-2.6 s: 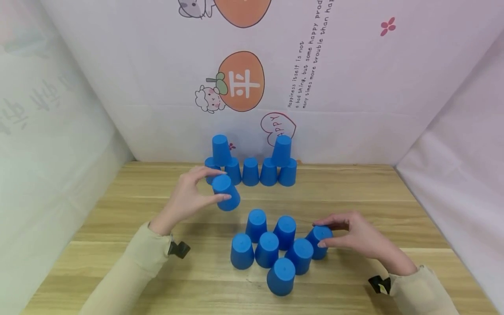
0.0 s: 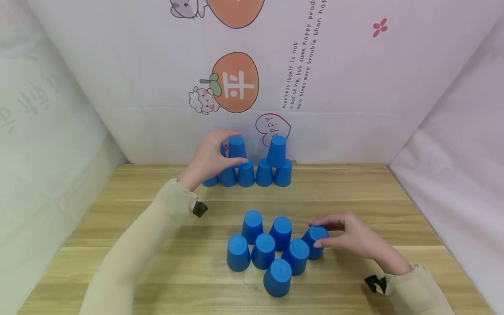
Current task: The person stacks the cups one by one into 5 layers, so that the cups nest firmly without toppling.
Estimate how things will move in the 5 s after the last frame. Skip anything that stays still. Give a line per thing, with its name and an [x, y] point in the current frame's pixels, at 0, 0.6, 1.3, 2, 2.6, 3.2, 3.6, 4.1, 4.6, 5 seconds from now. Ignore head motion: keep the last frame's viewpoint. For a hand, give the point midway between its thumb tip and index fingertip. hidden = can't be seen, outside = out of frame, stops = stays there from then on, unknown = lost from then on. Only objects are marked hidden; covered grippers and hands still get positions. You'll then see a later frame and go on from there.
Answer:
blue plastic cup: [314, 242] [314, 242] [314, 242] [315, 239] [298, 199] [272, 162] [263, 134] [258, 146] [257, 151] [257, 151]
left hand: [249, 148] [261, 200] [262, 222] stops
right hand: [318, 234] [318, 234] [319, 234] [320, 231] [305, 193] [278, 155] [268, 126] [260, 136] [259, 142] [263, 140]

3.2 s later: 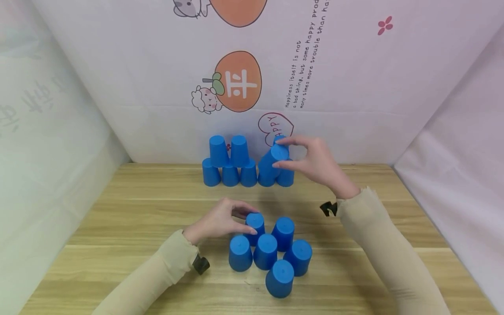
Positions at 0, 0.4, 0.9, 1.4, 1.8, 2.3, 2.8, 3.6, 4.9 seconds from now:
blue plastic cup: [274, 162] [265, 133] [260, 145] [259, 150] stops
blue plastic cup: [254, 227] [254, 227] [254, 227] [254, 227] [254, 227] [254, 227] [254, 227] [254, 227] [246, 202]
right hand: [280, 154] [271, 125] [263, 135] [261, 142] [265, 140] [276, 151] [286, 189] [286, 227] [286, 227]

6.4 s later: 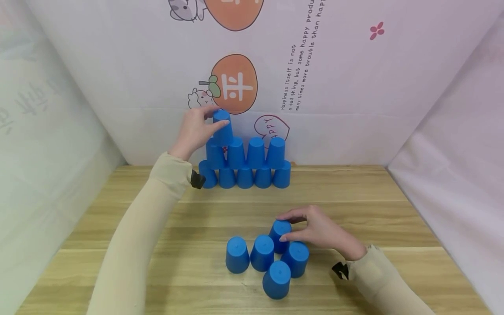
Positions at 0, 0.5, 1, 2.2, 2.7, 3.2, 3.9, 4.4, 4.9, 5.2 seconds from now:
blue plastic cup: [280, 235] [280, 235] [280, 235] [280, 235] [280, 236] [282, 199] [279, 129] [270, 126] stops
blue plastic cup: [237, 255] [237, 255] [237, 255] [237, 255] [237, 255] [237, 255] [237, 255] [237, 255] [236, 253] [233, 228]
left hand: [229, 113] [229, 113] [241, 160] [246, 249] [246, 249] unknown
right hand: [284, 228] [284, 228] [284, 228] [284, 228] [283, 228] [288, 191] [285, 116] [274, 113] stops

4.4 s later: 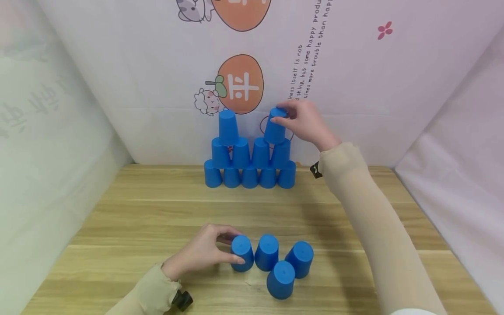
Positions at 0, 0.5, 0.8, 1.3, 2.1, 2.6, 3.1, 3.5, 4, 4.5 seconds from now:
blue plastic cup: [242, 253] [241, 252] [238, 226] [237, 163] [241, 117] [240, 105] [248, 108] [251, 123] [251, 127] [251, 128]
left hand: [250, 248] [249, 244] [243, 220] [239, 156] [242, 105] [240, 91] [253, 96] [258, 112] stops
right hand: [279, 113] [277, 116] [278, 116] [288, 119] [299, 190] [308, 246] [304, 253] stops

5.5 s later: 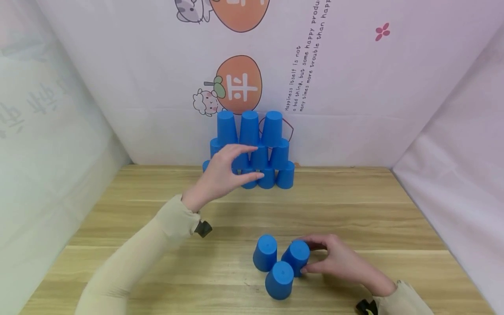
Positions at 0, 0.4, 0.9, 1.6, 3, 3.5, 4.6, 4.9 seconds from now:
blue plastic cup: [296, 257] [295, 256] [295, 252] [293, 222] [270, 104] [264, 92] [262, 98] [262, 98]
left hand: [264, 162] [263, 192] [267, 225] [273, 247] [275, 251] stops
right hand: [302, 256] [301, 256] [301, 250] [299, 221] [276, 100] [270, 86] [276, 92] [284, 98]

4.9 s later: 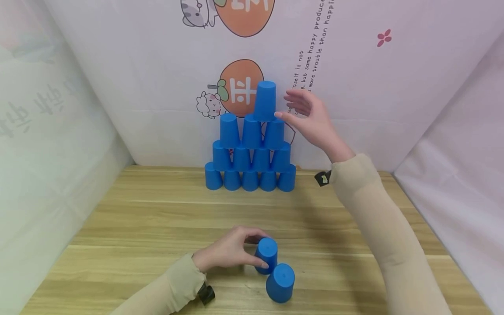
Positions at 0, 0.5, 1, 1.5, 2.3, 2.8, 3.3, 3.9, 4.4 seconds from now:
blue plastic cup: [266, 255] [265, 247] [245, 192] [231, 159] [228, 107] [232, 91] [236, 99] [240, 100] [240, 101]
blue plastic cup: [280, 283] [280, 283] [280, 283] [280, 283] [280, 283] [281, 283] [285, 252] [280, 148] [278, 94]
left hand: [275, 253] [273, 242] [253, 188] [238, 152] [231, 100] [237, 81] [240, 88] [242, 89] [243, 98]
right hand: [287, 102] [292, 140] [291, 192] [288, 245] [284, 277] [285, 283] [288, 252] [284, 148] [283, 96]

